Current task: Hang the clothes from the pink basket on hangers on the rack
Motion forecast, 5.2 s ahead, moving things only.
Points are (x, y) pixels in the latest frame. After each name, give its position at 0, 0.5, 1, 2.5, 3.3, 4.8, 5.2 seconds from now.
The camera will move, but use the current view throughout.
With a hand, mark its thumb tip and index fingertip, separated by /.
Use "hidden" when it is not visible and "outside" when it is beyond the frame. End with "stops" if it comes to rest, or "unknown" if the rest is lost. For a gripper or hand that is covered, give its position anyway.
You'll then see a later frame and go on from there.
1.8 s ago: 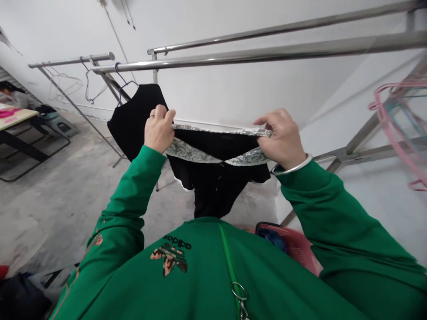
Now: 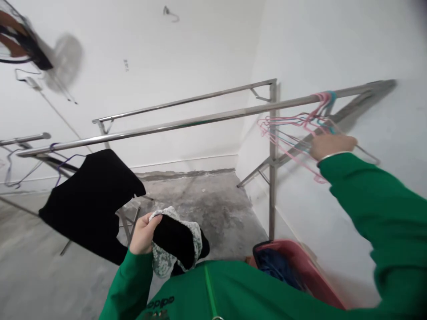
black top with white lace collar: (177, 242) (176, 240) (185, 242) (163, 249) (169, 239) (180, 245) (174, 241)
pink hanger: hidden (301, 132) hidden (186, 247) (179, 203) (166, 219) (161, 221)
left hand: (166, 217)/(161, 220) (167, 213)/(162, 220) (184, 213)/(182, 220) (154, 223)/(156, 218) (154, 211)/(158, 208) (149, 225)/(151, 221) (148, 227)/(150, 227)

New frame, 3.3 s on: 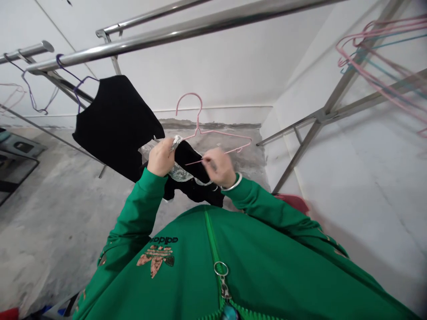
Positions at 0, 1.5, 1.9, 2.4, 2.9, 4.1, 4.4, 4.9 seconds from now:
black top with white lace collar: (188, 173) (197, 179) (191, 176) (192, 172) (188, 169) (196, 173) (195, 170) (198, 181)
pink hanger: (200, 142) (185, 156) (179, 158) (182, 155) (176, 153) (191, 145) (191, 141) (180, 150)
left hand: (174, 147)/(178, 144) (169, 158)/(171, 156) (168, 160)/(170, 161) (166, 159)/(167, 161) (165, 151)/(166, 151) (165, 151)/(165, 148) (164, 146)/(162, 146) (152, 145)/(153, 146)
right hand: (202, 161)/(199, 158) (223, 153)/(220, 147) (228, 156)/(224, 150) (228, 152)/(226, 142) (225, 150)/(219, 143) (231, 143)/(225, 142) (234, 142)/(228, 139) (224, 173)/(216, 175)

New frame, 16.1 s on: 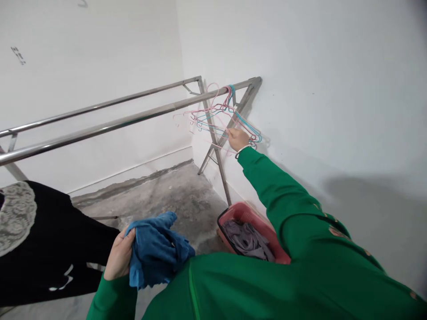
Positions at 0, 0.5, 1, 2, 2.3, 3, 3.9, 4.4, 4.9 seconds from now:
blue blouse: (157, 251) (160, 252) (163, 253) (175, 233) (175, 232) (163, 231) (148, 237) (139, 248) (148, 242)
pink hanger: (213, 120) (192, 180) (161, 220) (145, 209) (149, 201) (157, 195) (167, 191) (166, 227) (150, 214)
right hand: (227, 132)/(226, 135) (196, 184)/(195, 178) (167, 225)/(165, 222) (153, 216)/(152, 217) (158, 207)/(156, 208) (164, 199)/(163, 200) (170, 188)/(172, 194) (166, 221)/(172, 227) (146, 204)/(151, 208)

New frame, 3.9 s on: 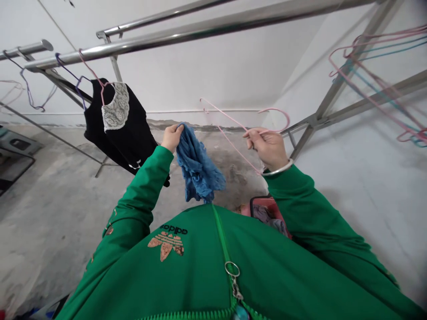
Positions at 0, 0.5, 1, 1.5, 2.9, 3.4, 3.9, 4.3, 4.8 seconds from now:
blue blouse: (197, 167) (187, 170) (198, 170) (195, 171) (188, 168) (190, 168) (184, 163) (176, 162) (183, 166)
pink hanger: (240, 133) (222, 167) (209, 149) (213, 138) (177, 143) (181, 142) (165, 134) (159, 132) (170, 140)
left hand: (183, 125)/(181, 133) (186, 131)/(181, 140) (202, 143)/(199, 144) (195, 134)/(190, 140) (157, 142)/(159, 144) (159, 141)/(162, 142) (140, 131)/(144, 131) (134, 129)/(139, 129) (148, 137)/(151, 139)
right hand: (249, 131)/(243, 140) (228, 161)/(226, 170) (214, 137)/(212, 144) (205, 173)/(210, 163) (231, 159)/(232, 155) unknown

